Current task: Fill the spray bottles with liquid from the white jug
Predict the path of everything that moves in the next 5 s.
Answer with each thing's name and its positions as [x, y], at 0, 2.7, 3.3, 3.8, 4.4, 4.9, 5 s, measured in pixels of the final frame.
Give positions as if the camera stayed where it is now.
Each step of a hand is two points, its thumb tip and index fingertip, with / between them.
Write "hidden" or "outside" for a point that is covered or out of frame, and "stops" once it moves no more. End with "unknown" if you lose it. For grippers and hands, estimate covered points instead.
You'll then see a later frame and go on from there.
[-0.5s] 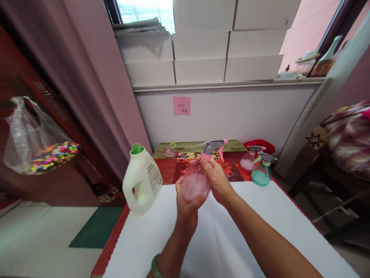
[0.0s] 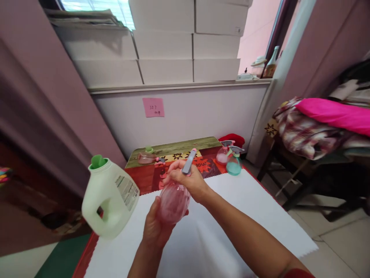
pink spray bottle with grey trigger: [174, 201] [239, 178] stops
clear pink bottle body: [146, 159] [186, 187] [180, 196] [185, 210] [184, 196] [166, 220] [163, 209]
pink and grey spray head: [160, 160] [175, 158] [193, 164] [208, 176] [193, 170] [215, 147] [207, 159]
left hand: [157, 194]/[171, 186] [180, 163]/[181, 161] [188, 206]/[178, 190] [191, 221]/[185, 200] [193, 206]/[174, 178] [161, 208]/[168, 207] [161, 204]/[163, 200]
right hand: [167, 172]/[171, 177] [189, 176]/[186, 172] [185, 171]/[186, 171] [195, 173]/[199, 188] [183, 168]/[186, 175] [203, 151]/[209, 155] [203, 163]/[211, 165]

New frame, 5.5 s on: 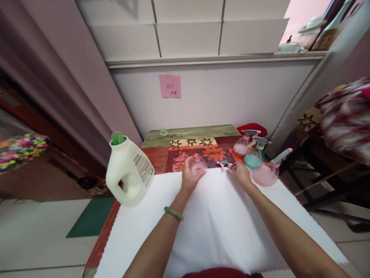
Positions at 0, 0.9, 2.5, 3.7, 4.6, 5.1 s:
white jug with green spout: [129, 171] [129, 171] [134, 202] [137, 176] [137, 172] [136, 170]
left hand: [205, 172]/[193, 159] [123, 186]/[98, 191] unknown
right hand: [229, 169]/[232, 165] [185, 197]/[186, 181] [169, 185]/[166, 173] [185, 162]/[180, 157] [188, 159]/[182, 156] [190, 159]/[182, 155]

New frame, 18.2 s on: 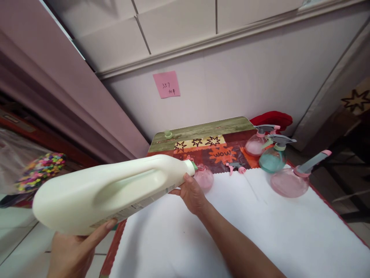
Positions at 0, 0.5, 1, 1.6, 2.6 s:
white jug with green spout: [113, 192] [116, 191] [118, 189] [120, 187] [120, 186]
left hand: [115, 214]/[107, 204] [117, 211]/[108, 200] [118, 210]/[110, 197] [121, 208]/[109, 189] [120, 207]/[110, 194]

